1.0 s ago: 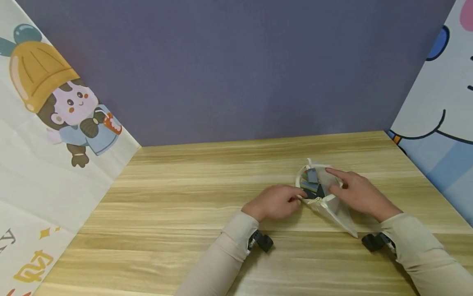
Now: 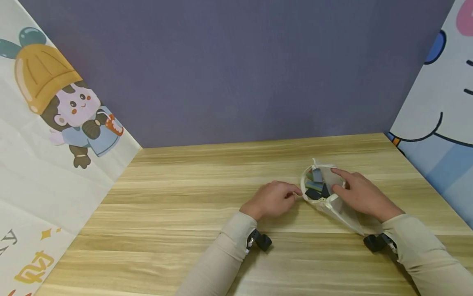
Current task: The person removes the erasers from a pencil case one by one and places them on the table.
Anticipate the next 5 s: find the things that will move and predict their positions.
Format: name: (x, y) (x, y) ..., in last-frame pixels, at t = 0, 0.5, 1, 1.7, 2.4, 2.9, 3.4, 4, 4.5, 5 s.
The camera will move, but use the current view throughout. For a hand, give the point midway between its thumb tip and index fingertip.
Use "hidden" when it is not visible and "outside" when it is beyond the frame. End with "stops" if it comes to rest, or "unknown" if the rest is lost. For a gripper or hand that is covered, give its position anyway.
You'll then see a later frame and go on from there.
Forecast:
left hand: (302, 196) (301, 193) (300, 191) (301, 192) (306, 185) (312, 183) (318, 183) stops
right hand: (335, 176) (337, 176) (337, 177) (336, 177) (333, 180) (331, 184) stops

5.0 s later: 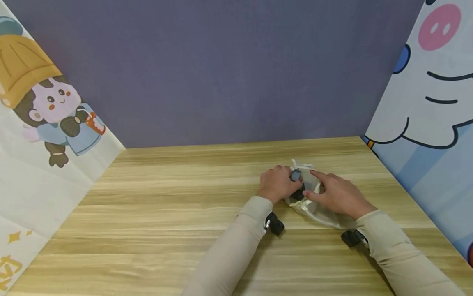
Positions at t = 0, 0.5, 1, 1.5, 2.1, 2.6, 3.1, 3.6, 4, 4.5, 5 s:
blue-gray eraser: (296, 175) (295, 178) (295, 178) (297, 178) (296, 180) (295, 181) (295, 179) (292, 179) (290, 177) (288, 175) (284, 173)
left hand: (299, 182) (297, 180) (299, 180) (301, 179) (301, 181) (302, 182) (302, 181) (298, 180) (295, 178) (293, 178) (287, 176)

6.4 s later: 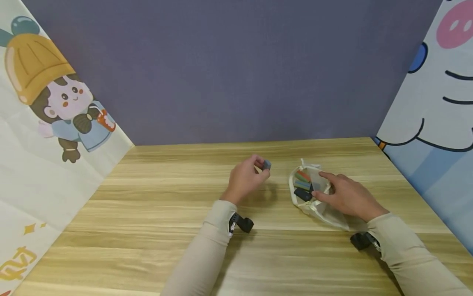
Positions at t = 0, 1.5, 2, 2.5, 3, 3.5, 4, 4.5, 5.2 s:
blue-gray eraser: (266, 164) (245, 162) (246, 165) (251, 168) (249, 168) (247, 170) (245, 170) (247, 172) (249, 178)
left hand: (270, 168) (250, 161) (252, 164) (256, 168) (253, 169) stops

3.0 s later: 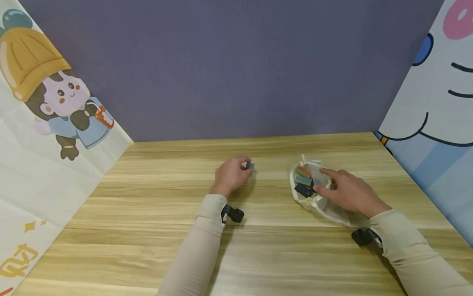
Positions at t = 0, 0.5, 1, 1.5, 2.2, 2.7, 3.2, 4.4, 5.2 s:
blue-gray eraser: (250, 165) (247, 167) (245, 168) (248, 170) (250, 175) stops
left hand: (254, 166) (252, 167) (251, 168) (253, 170) (254, 168) (255, 167) (268, 171) (285, 182) (296, 180)

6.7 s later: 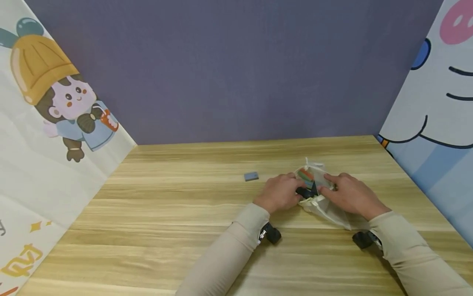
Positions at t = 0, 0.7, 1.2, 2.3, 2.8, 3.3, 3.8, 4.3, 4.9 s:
black eraser: (304, 192) (303, 193) (300, 192) (298, 191) (297, 191) (296, 191) (296, 188) (296, 188) (289, 186)
left hand: (307, 194) (307, 195) (303, 194) (304, 194) (306, 193) (306, 193) (305, 190) (305, 190) (297, 187)

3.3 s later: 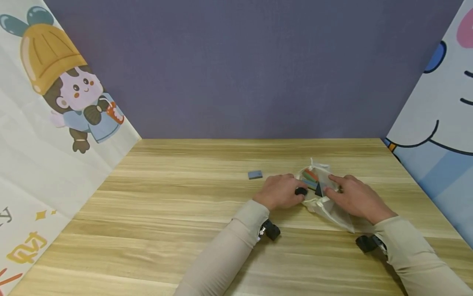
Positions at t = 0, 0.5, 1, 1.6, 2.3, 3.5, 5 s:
black eraser: (301, 192) (300, 189) (301, 188) (294, 187) (284, 181) (263, 172) (253, 177)
left hand: (310, 194) (309, 191) (309, 190) (302, 188) (293, 182) (269, 173) (259, 179)

